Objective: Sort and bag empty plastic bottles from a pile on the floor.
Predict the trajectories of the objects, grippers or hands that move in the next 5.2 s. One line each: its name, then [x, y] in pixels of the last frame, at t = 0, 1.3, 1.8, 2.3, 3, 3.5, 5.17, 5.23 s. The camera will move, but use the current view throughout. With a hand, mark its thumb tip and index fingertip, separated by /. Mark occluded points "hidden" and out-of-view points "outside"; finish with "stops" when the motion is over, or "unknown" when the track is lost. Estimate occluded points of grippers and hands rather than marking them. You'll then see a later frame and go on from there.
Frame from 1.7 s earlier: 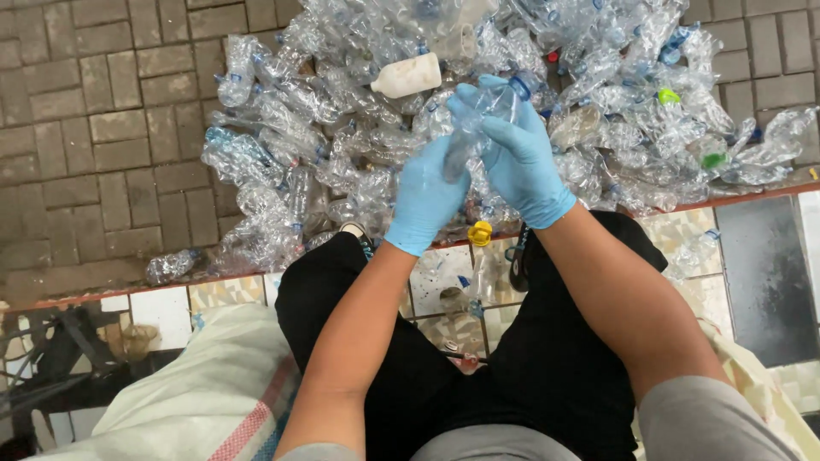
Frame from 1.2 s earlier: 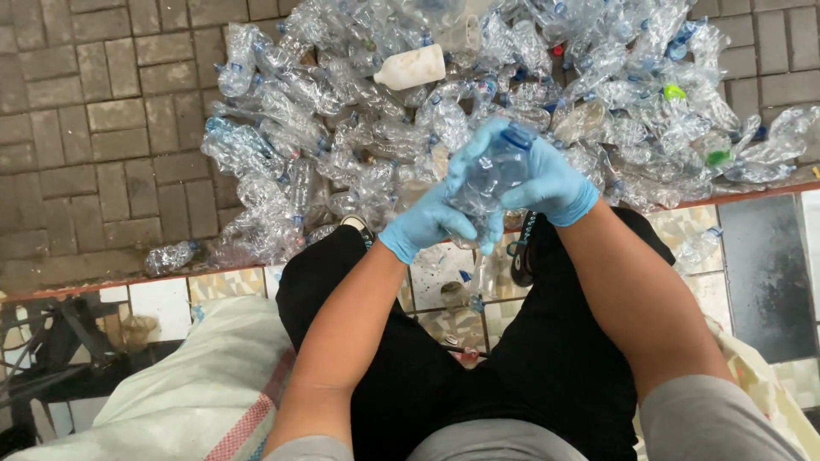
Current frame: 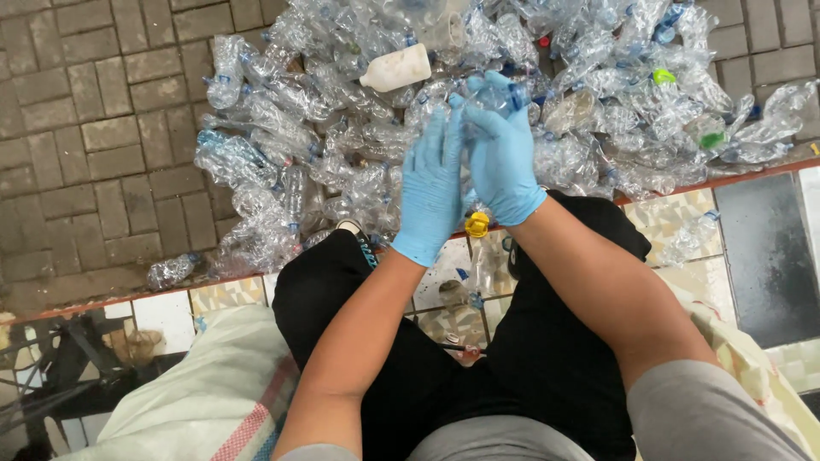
clear bottle with blue neck ring: [484, 113] [463, 113] [469, 115] [473, 114] [503, 88] [780, 324] hidden hidden
pale yellow sack: [750, 371] [750, 371] [750, 371] [750, 371] [750, 371] [750, 371] [784, 380] [795, 381]
left hand: [456, 175]/[453, 113] [462, 168]/[456, 141] [453, 160]/[449, 182] [448, 161]/[445, 185] [455, 166]/[456, 156] [402, 165]/[396, 167] [711, 259]/[779, 253] [714, 264]/[788, 255]
right hand: [474, 118]/[495, 74] [464, 127]/[456, 84] [474, 129]/[457, 87] [478, 129]/[455, 82] [494, 96]/[503, 50] [727, 309]/[817, 305] [722, 278]/[743, 272] [727, 281]/[752, 270]

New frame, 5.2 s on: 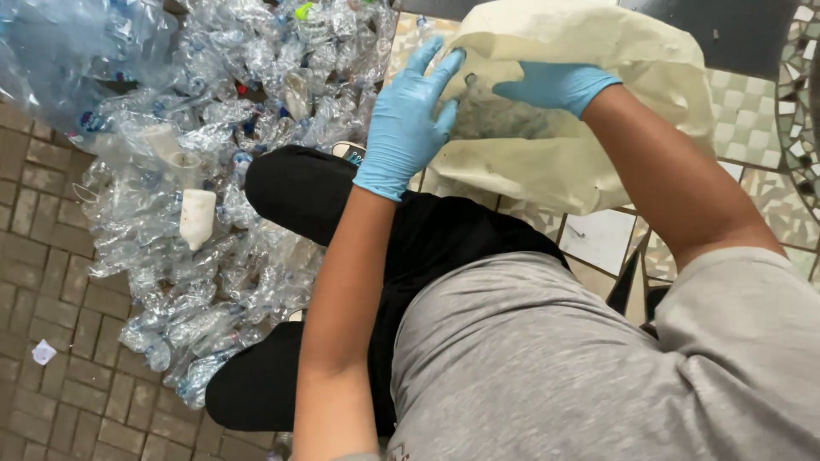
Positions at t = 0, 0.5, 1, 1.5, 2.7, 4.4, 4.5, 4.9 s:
small clear plastic bottle: [348, 283] [348, 283] [348, 283] [383, 216] [348, 327] [387, 300] [438, 336] [609, 111]
pale yellow sack: [570, 109] [650, 102] stops
left hand: [447, 107]/[458, 55] [369, 103]/[347, 81] [297, 225]/[286, 217] [300, 232]/[279, 232] [406, 221]/[368, 194] [344, 258]/[346, 237] [323, 251]/[336, 233] [331, 253]/[334, 239]
right hand: [499, 91]/[509, 63] [481, 123]/[442, 77] unknown

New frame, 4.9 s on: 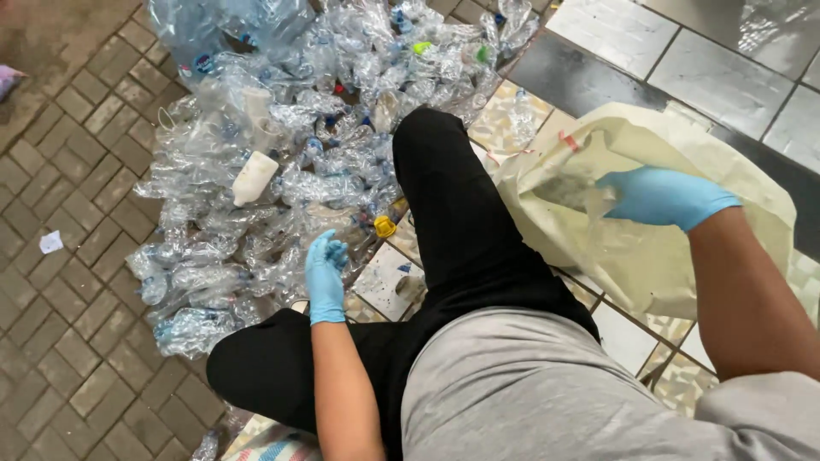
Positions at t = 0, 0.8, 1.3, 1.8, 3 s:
left hand: [322, 241]/[330, 231] [300, 229]/[294, 208] [216, 180]/[215, 168] [237, 182]/[231, 173] [274, 196]/[244, 163]
right hand: [613, 217]/[606, 196] [595, 181]/[571, 151] [308, 144]/[312, 137] [377, 224]/[373, 220] [252, 146]/[249, 148]

